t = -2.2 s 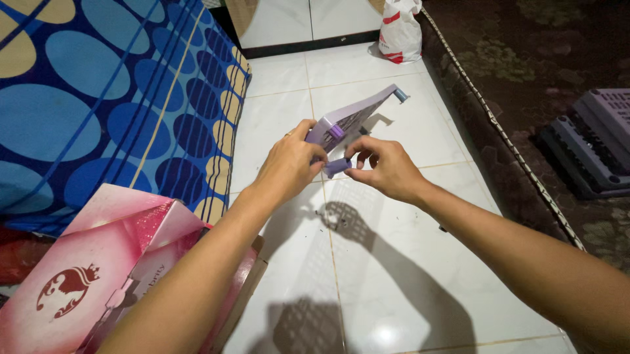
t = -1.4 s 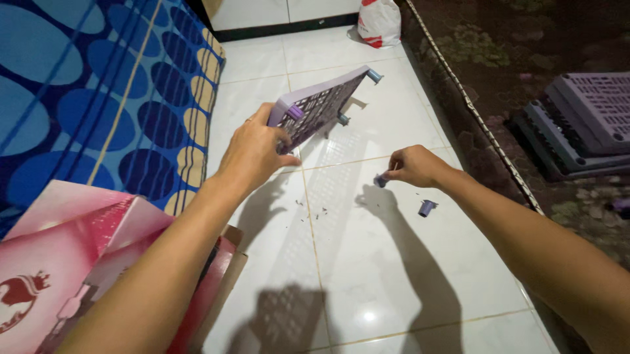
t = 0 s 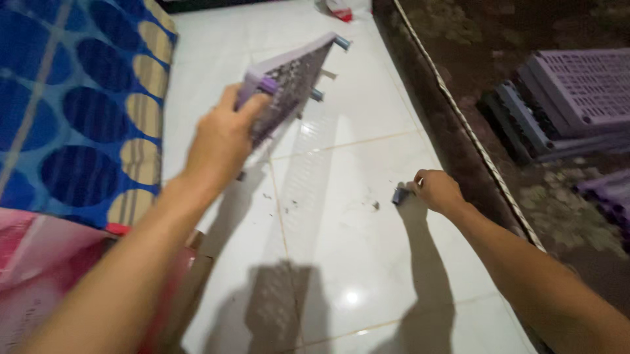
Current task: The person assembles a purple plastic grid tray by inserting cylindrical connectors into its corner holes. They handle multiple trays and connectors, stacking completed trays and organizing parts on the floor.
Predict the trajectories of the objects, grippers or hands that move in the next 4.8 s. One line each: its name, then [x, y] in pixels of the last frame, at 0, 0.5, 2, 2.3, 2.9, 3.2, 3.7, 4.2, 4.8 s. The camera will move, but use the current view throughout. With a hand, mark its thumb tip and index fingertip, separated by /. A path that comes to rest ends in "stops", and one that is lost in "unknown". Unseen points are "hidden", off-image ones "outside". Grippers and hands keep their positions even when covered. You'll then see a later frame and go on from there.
purple plastic grid tray: [287, 88] [273, 102] [249, 80] [259, 84] [281, 94] [293, 117] [234, 142] [247, 127] [249, 126]
small blue-grey cylindrical connector: [342, 42] [318, 33] [391, 86] [402, 85] [425, 90] [406, 68] [333, 84] [326, 91] [327, 103]
small blue-grey cylindrical connector: [316, 95] [318, 101] [359, 163] [370, 160] [381, 145] [402, 110] [344, 68] [355, 48] [373, 56]
left hand: [249, 119]/[265, 100] [244, 99]/[224, 60] [81, 50]/[88, 25] [86, 62]/[90, 34] [123, 90]/[119, 63] [233, 154]/[215, 157] [299, 109]/[288, 83] [281, 109]/[289, 79] [285, 119]/[298, 86]
right hand: [409, 186]/[417, 184] [265, 175]/[266, 163] [384, 107]/[405, 88] [409, 85]/[423, 81] [430, 89]/[429, 97] [404, 76]/[418, 75] [333, 101]/[330, 90] [311, 107]/[330, 124] [311, 120]/[328, 131]

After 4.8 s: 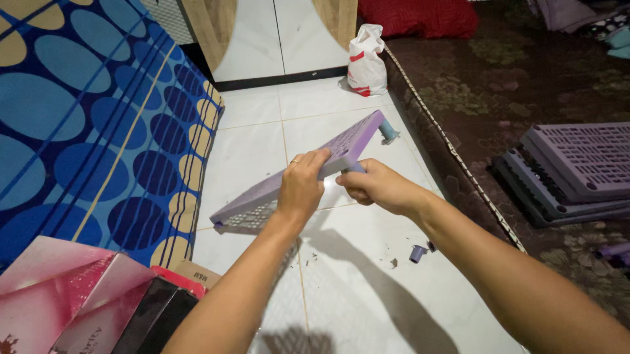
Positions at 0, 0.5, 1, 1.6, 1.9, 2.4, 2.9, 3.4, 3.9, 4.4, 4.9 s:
purple plastic grid tray: [285, 182] [289, 173] [283, 108] [267, 141] [265, 139] [268, 139] [268, 135] [277, 148] [272, 159] [273, 163] [272, 147]
small blue-grey cylindrical connector: [354, 168] [352, 171] [372, 165] [394, 145] [429, 174] [448, 249] [439, 253] [436, 264] stops
small blue-grey cylindrical connector: [388, 131] [384, 125] [327, 51] [311, 63] [309, 71] [314, 74] [319, 77] [340, 112] [333, 111] [331, 114] [306, 135]
left hand: [315, 177]/[327, 151] [310, 165]/[322, 144] [253, 133]/[253, 102] [236, 151]/[237, 128] [239, 141]/[236, 131] [242, 140]/[246, 130] [246, 144]/[246, 132] [244, 160]/[253, 143] [238, 166]/[240, 150] [245, 190]/[221, 124] [277, 149]/[262, 146]
right hand: [338, 179]/[351, 189] [337, 183]/[344, 191] [370, 165]/[369, 163] [387, 154]/[371, 135] [422, 173]/[423, 162] [439, 258]/[445, 250] [442, 262]/[448, 243] [383, 144]/[396, 127] [338, 126]/[328, 107] [332, 114]/[332, 115] [298, 141]/[299, 133]

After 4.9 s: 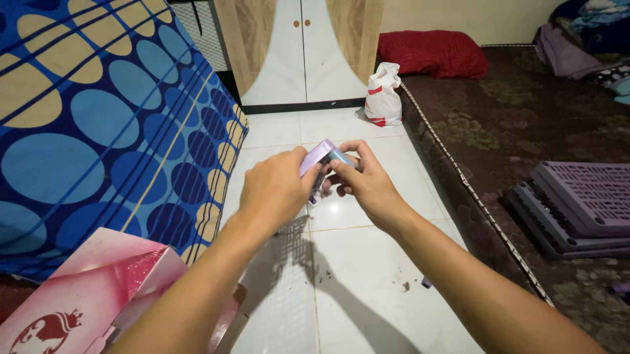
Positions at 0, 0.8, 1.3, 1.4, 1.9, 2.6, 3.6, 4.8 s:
purple plastic grid tray: [313, 167] [317, 175] [322, 174] [314, 172] [291, 173] [291, 166] [273, 184] [276, 187]
small blue-grey cylindrical connector: [342, 159] [349, 165] [354, 166] [353, 175] [335, 183] [336, 172] [335, 176] [330, 183]
left hand: [318, 169]/[304, 166] [328, 170]/[314, 165] [332, 168]/[318, 164] [320, 162]/[307, 161] [286, 155]/[271, 157] [288, 171]/[301, 161] [314, 167]/[309, 169] [324, 178]/[320, 173]
right hand: [336, 164]/[336, 157] [339, 167]/[339, 184] [343, 169]/[353, 181] [345, 165]/[351, 187] [339, 185]/[331, 175] [342, 181]/[347, 168] [345, 188]/[349, 175] [339, 181]/[343, 183]

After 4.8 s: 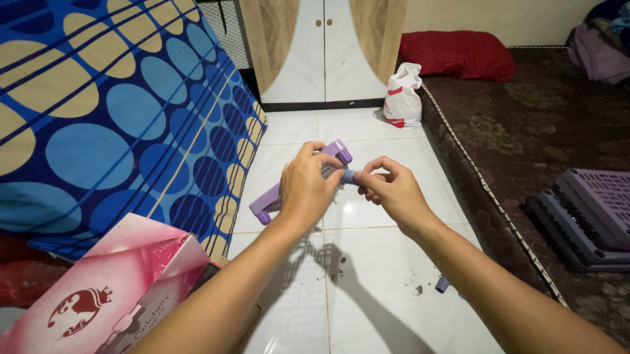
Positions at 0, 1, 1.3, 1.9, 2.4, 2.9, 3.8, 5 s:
purple plastic grid tray: [295, 180] [298, 177] [302, 181] [330, 179] [386, 202] [393, 210] [363, 219] [355, 260]
small blue-grey cylindrical connector: [348, 177] [361, 174] [361, 184] [419, 217] [479, 233] [495, 275] hidden [492, 294]
left hand: [342, 172]/[338, 167] [351, 174]/[339, 166] [341, 167]/[339, 164] [343, 176]/[354, 161] [398, 230]/[404, 213] [415, 258]/[419, 240] [394, 275]/[398, 258] [335, 187]/[369, 188]
right hand: [357, 175]/[361, 178] [366, 185]/[364, 178] [374, 194]/[373, 185] [431, 213]/[427, 212] [487, 234]/[487, 228] [491, 278]/[497, 272] [396, 224]/[395, 233] [344, 214]/[333, 190]

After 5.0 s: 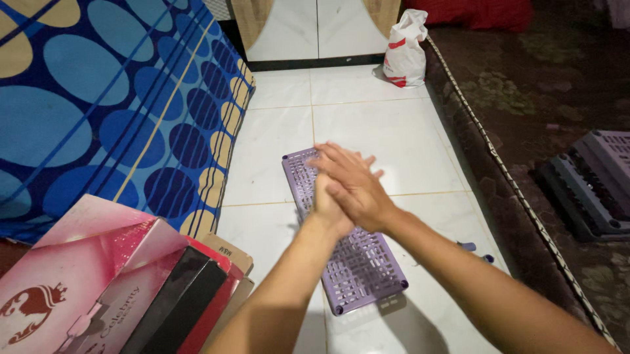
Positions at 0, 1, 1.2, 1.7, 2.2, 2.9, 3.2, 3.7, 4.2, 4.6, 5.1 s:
purple plastic grid tray: [342, 234] [336, 221] [334, 217] [388, 173] [468, 112] outside outside outside outside outside outside
left hand: [320, 153]/[359, 153] [324, 259]/[305, 255] [326, 259]/[317, 262] [367, 189]/[371, 188] [526, 185]/[492, 174] [468, 163]/[461, 172] [541, 170]/[541, 169] [618, 187]/[591, 193] [623, 190]/[580, 188] [465, 233]/[452, 222] [429, 259]/[422, 248]
right hand: [329, 183]/[317, 156] [380, 260]/[397, 244] [378, 268]/[393, 259] [462, 153]/[479, 147] [612, 176]/[611, 152] outside outside outside outside [606, 231]/[617, 221] [451, 274]/[455, 268]

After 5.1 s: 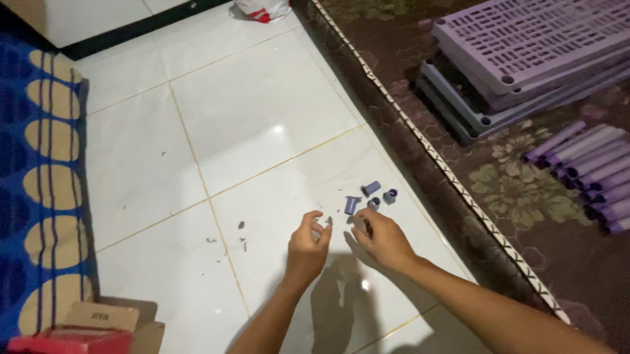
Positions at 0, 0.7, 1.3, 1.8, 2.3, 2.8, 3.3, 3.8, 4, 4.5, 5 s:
small blue-grey cylindrical connector: [373, 204] [372, 207] [399, 202] [417, 190] [538, 174] [571, 227] stops
left hand: [328, 228]/[320, 216] [339, 243]/[334, 231] [383, 226]/[370, 194] [412, 197]/[408, 184] [530, 194]/[530, 175] [489, 249]/[486, 231] [476, 238]/[473, 223] [355, 204]/[337, 179] [315, 199]/[298, 178] [327, 210]/[318, 195] [336, 224]/[331, 213]
right hand: [355, 232]/[359, 223] [369, 213]/[374, 207] [395, 207]/[400, 202] [424, 202]/[420, 194] [556, 190]/[571, 175] [576, 241]/[593, 219] [602, 247]/outside [363, 213]/[387, 180] [345, 206]/[371, 173] [351, 212]/[360, 191] [354, 219]/[360, 209]

